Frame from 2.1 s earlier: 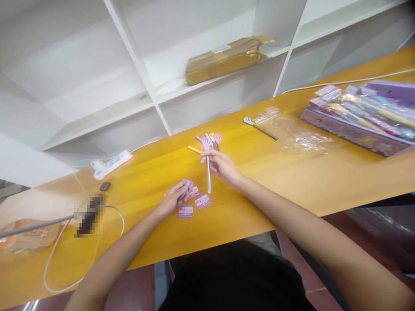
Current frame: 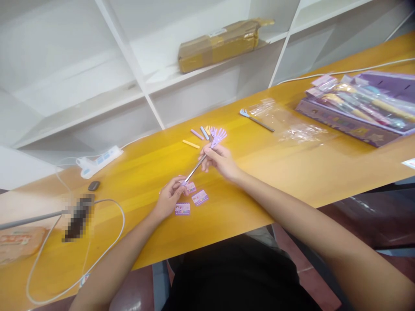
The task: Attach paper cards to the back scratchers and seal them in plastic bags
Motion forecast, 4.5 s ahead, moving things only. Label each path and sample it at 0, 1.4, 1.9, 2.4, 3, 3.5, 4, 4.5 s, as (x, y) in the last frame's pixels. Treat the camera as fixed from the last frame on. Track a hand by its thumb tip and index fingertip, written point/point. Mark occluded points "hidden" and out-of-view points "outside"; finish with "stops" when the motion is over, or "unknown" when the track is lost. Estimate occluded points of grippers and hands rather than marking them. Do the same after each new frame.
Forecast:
telescopic back scratcher with purple claw: (200, 162) (206, 168) (203, 170) (201, 174) (201, 177) (200, 178) stops
right hand: (204, 149)/(203, 154) (220, 137)/(206, 152) (218, 142)/(202, 155) (211, 151)/(199, 166) (208, 158)/(192, 171) (205, 160)/(188, 171) (203, 163)/(184, 167) (204, 166)/(184, 169)

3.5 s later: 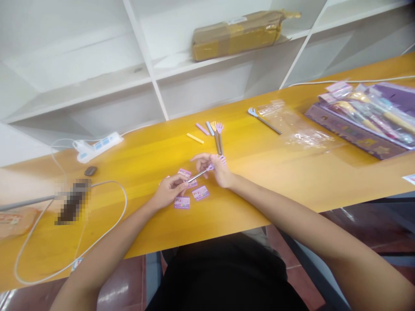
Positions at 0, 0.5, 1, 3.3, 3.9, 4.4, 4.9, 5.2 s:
telescopic back scratcher with purple claw: (204, 173) (203, 174) (203, 175) (290, 153) (295, 148) (272, 136) (200, 170) (195, 178)
purple handle sleeve: (184, 184) (184, 184) (185, 184) (191, 194) (188, 194) (185, 191) stops
left hand: (189, 183)/(189, 186) (189, 184)/(188, 187) (190, 185)/(189, 187) (194, 195)/(198, 199) (198, 202)/(186, 200) (192, 198)/(180, 196) (187, 194)/(182, 192) (187, 193)/(182, 193)

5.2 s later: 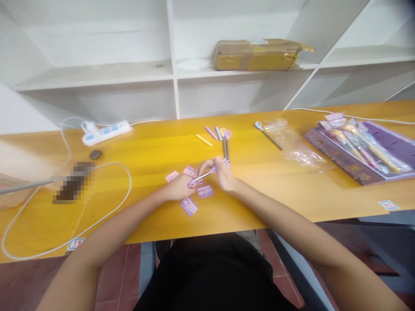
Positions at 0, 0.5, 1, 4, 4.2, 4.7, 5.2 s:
telescopic back scratcher with purple claw: (206, 175) (206, 175) (207, 172) (271, 155) (241, 158) (210, 167) (201, 174)
left hand: (193, 188)/(189, 187) (195, 190)/(189, 187) (201, 180)/(195, 188) (198, 191)/(184, 191) (198, 189)/(184, 189) (197, 186)/(183, 188) (194, 186)/(185, 188)
right hand: (217, 156)/(202, 177) (216, 157)/(201, 177) (212, 154)/(203, 172) (372, 85)/(323, 98) (297, 107)/(252, 123) (235, 136)/(203, 153) (217, 152)/(199, 170)

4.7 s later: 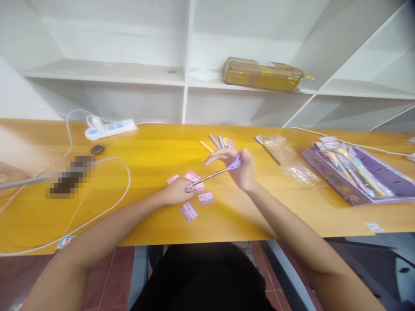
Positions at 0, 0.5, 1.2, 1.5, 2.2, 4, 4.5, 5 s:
telescopic back scratcher with purple claw: (216, 174) (205, 180) (206, 180) (207, 180) (208, 173) (305, 156) (224, 165) (205, 180)
left hand: (200, 191)/(186, 192) (196, 191)/(187, 192) (194, 192)/(186, 192) (196, 192)/(187, 192) (200, 182)/(187, 191) (206, 196)/(191, 196) (204, 187)/(189, 194) (204, 189)/(191, 195)
right hand: (247, 146)/(212, 159) (224, 160)/(204, 176) (226, 156)/(212, 177) (228, 157)/(214, 177) (229, 148)/(215, 163) outside/(396, 95) (261, 123)/(231, 134) (222, 162)/(196, 172)

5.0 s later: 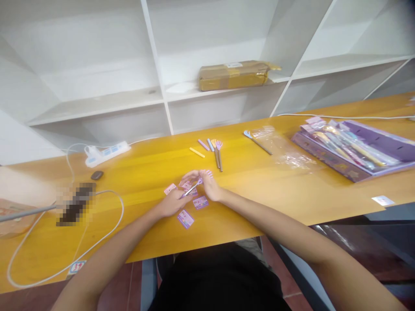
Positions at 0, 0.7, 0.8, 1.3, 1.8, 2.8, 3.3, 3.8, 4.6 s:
telescopic back scratcher with purple claw: (194, 187) (194, 188) (196, 188) (194, 184) (193, 182) (186, 172) (189, 174) (216, 161) (192, 178)
purple handle sleeve: (184, 195) (184, 196) (185, 196) (184, 193) (184, 191) (181, 184) (193, 180) (207, 175) hidden
clear plastic bag: (278, 143) (278, 143) (278, 143) (278, 143) (277, 139) (229, 130) (185, 187) (168, 176) (161, 173)
left hand: (195, 195)/(185, 204) (195, 196)/(183, 204) (195, 196)/(182, 203) (195, 193)/(183, 201) (194, 192)/(182, 200) (188, 186)/(184, 176) (193, 193)/(191, 197) (175, 175)/(175, 178) (169, 171)/(169, 173)
right hand: (203, 167)/(184, 180) (204, 169)/(187, 182) (205, 170)/(188, 183) (197, 174)/(191, 185) (271, 135)/(270, 136) (223, 140)/(229, 128) (193, 176)/(194, 171) (219, 154)/(213, 161) (195, 179)/(194, 182)

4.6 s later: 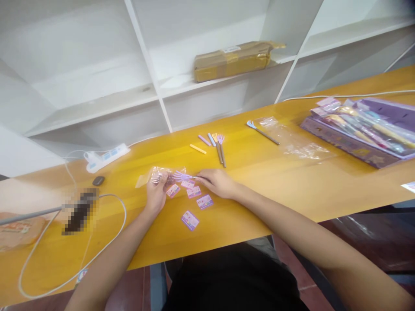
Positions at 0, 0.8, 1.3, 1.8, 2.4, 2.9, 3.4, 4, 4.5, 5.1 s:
telescopic back scratcher with purple claw: (193, 178) (190, 182) (179, 176) (175, 180) (171, 177) (168, 179) (166, 179) (165, 176) (165, 178) (164, 180)
purple handle sleeve: hidden hidden (192, 179) (190, 181) (185, 181) (187, 189) (183, 188) (176, 182) (182, 186) (183, 187)
clear plastic bag: (159, 176) (170, 179) (152, 173) (154, 174) (148, 174) (156, 172) (159, 174) (160, 172) (161, 174) (159, 177)
left hand: (167, 173)/(168, 175) (181, 183)/(180, 181) (164, 171)/(165, 173) (180, 181)/(180, 183) (169, 173)/(170, 174) (182, 183)/(184, 187) (190, 191)/(190, 195) (184, 183)/(183, 187) (193, 196)/(192, 193) (192, 193)/(190, 191)
right hand: (196, 179)/(195, 182) (193, 185)/(194, 188) (196, 180)/(201, 185) (194, 183)/(200, 188) (196, 184)/(191, 185) (194, 201)/(199, 195) (192, 199)/(192, 185) (196, 191)/(193, 191) (193, 189)/(192, 189) (194, 186)/(194, 177)

